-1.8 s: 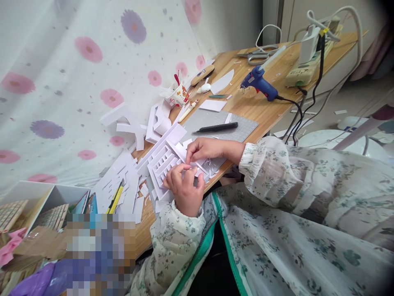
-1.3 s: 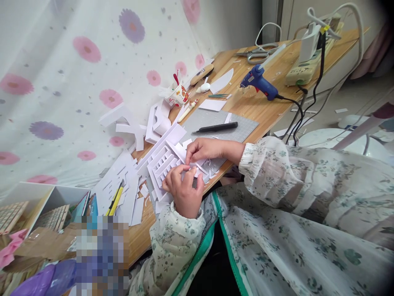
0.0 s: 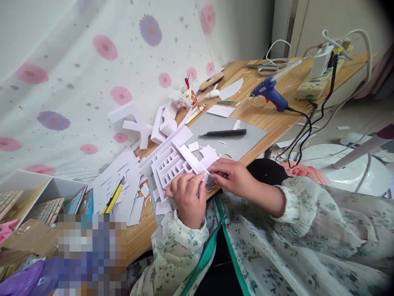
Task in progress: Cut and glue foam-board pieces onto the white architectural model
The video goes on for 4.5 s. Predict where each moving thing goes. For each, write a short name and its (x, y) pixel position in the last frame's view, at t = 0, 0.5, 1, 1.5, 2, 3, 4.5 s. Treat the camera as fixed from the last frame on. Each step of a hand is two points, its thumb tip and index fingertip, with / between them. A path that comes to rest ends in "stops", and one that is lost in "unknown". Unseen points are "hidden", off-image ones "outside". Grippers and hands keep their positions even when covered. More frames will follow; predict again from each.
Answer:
left hand: (202, 181)/(203, 175) (202, 180)/(205, 176) (201, 181)/(204, 177) (198, 191)/(193, 182) (206, 198)/(197, 181) (201, 196)/(198, 179) (210, 202)/(206, 181)
right hand: (213, 175)/(205, 175) (213, 176)/(206, 178) (213, 177)/(208, 177) (213, 185)/(204, 177) (217, 189)/(205, 185) (203, 179)/(210, 180) (214, 187)/(206, 183)

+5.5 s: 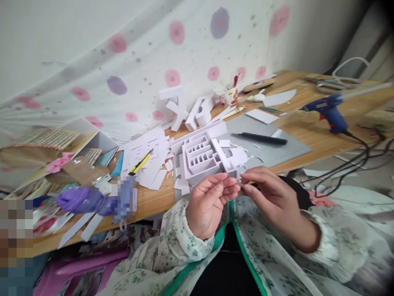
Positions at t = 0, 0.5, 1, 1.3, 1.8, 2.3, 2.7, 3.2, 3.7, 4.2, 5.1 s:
left hand: (224, 185)/(225, 177) (215, 195)/(251, 176) (225, 204)/(251, 178) (212, 192)/(253, 175) (208, 186)/(250, 171) (214, 193)/(258, 176) (208, 189)/(253, 173) (196, 185)/(248, 175) (196, 190)/(250, 178) (192, 184)/(244, 174) (242, 190)/(241, 193)
right hand: (246, 187)/(242, 179) (251, 184)/(252, 182) (257, 183)/(257, 190) (261, 186)/(263, 191) (272, 190)/(278, 195) (258, 184)/(257, 185) (266, 185)/(268, 189) (266, 180)/(269, 180) (267, 179)/(272, 184) (270, 183)/(273, 187) (260, 200)/(248, 193)

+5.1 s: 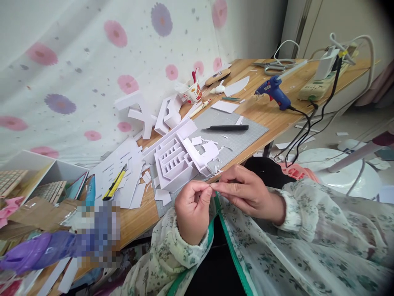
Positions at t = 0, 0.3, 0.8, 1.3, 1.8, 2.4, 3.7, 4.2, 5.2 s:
white foam-board architectural model: (179, 151) (179, 151) (178, 148) (174, 152) (173, 169) (180, 165) (174, 154) (166, 151) (192, 146)
bunch of thin white foam trimmings: (222, 151) (222, 151) (222, 151) (222, 151) (222, 151) (222, 151) (221, 177) (224, 183) (228, 194)
left hand: (210, 188)/(210, 191) (223, 192)/(220, 206) (181, 178)/(181, 174) (167, 177)/(166, 178) (162, 196)/(162, 197) (167, 190)/(171, 192) (141, 173)/(145, 170) (133, 174)/(135, 171) (163, 160)/(168, 159)
right hand: (226, 193)/(212, 191) (230, 175)/(235, 177) (225, 160)/(217, 158) (232, 152)/(225, 150) (208, 175)/(199, 171) (231, 139)/(229, 134) (219, 163)/(214, 164) (210, 196)/(196, 187) (215, 171)/(206, 172)

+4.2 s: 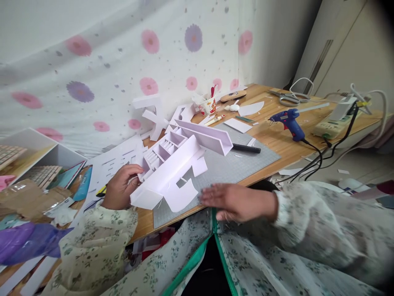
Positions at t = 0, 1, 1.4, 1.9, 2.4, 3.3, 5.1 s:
white foam-board architectural model: (177, 159) (203, 158) stops
black utility knife: (243, 148) (243, 148) (243, 148) (243, 148) (243, 148) (248, 143) (259, 140)
bunch of thin white foam trimmings: (229, 203) (230, 214) stops
left hand: (139, 176)/(142, 173) (171, 166)/(175, 166) (171, 166)/(176, 163) (171, 166)/(174, 162) (172, 165)/(171, 157) (174, 163)/(172, 153) (164, 168)/(164, 166)
right hand: (216, 215)/(201, 202) (225, 190)/(215, 189) (208, 173)/(207, 177) (198, 178)/(198, 181) (232, 223)/(240, 224) (257, 153)/(256, 148) (240, 119)/(242, 113)

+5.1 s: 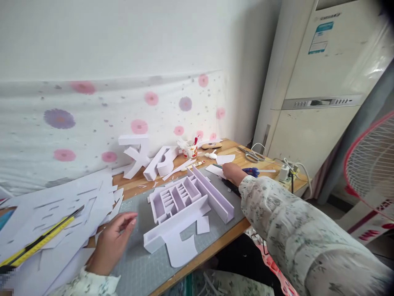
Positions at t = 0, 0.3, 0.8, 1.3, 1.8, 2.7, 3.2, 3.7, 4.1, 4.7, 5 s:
white foam-board architectural model: (183, 204) (183, 204) (183, 204) (191, 201) (191, 204) (191, 204) (189, 202) (190, 202) (189, 203) (188, 206) (188, 206)
white rectangular foam-board strip: (215, 170) (215, 169) (204, 215) (189, 256) (185, 263) (185, 268) (186, 267) (188, 271) (187, 262) (204, 263) outside
left hand: (136, 220)/(136, 216) (133, 220)/(135, 217) (136, 237)/(136, 228) (160, 248)/(159, 230) (161, 249)/(169, 234) (161, 250)/(173, 234) (161, 250)/(173, 233) (162, 251)/(173, 234) (162, 251)/(174, 233) (159, 271)/(161, 246) (157, 283)/outside
right hand: (220, 168)/(221, 163) (220, 169)/(221, 165) (216, 211)/(215, 204) (199, 269)/(191, 255) (195, 282)/(184, 264) outside/(184, 273) outside/(192, 288) outside/(190, 282) (206, 281)/(195, 280) (220, 278)/(212, 277) outside

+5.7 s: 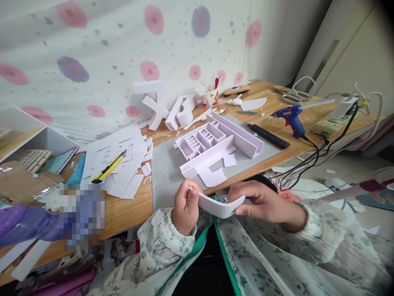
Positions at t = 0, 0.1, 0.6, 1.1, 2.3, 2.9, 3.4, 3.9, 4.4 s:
white rectangular foam-board strip: (220, 208) (219, 199) (212, 179) (213, 183) (221, 206) (210, 179) stops
left hand: (197, 189)/(201, 195) (197, 184)/(196, 181) (190, 172)/(197, 164) (194, 173)/(199, 165) (204, 189)/(207, 189) (190, 169)/(197, 163) (193, 169)/(199, 165) (209, 181)/(200, 167) (210, 178)/(200, 167)
right hand: (236, 218)/(232, 215) (237, 203)/(233, 199) (225, 185)/(224, 185) (223, 192)/(214, 185) (231, 214)/(224, 207) (214, 184)/(210, 180) (214, 186)/(211, 182) (216, 188)/(211, 184) (217, 187)/(216, 186)

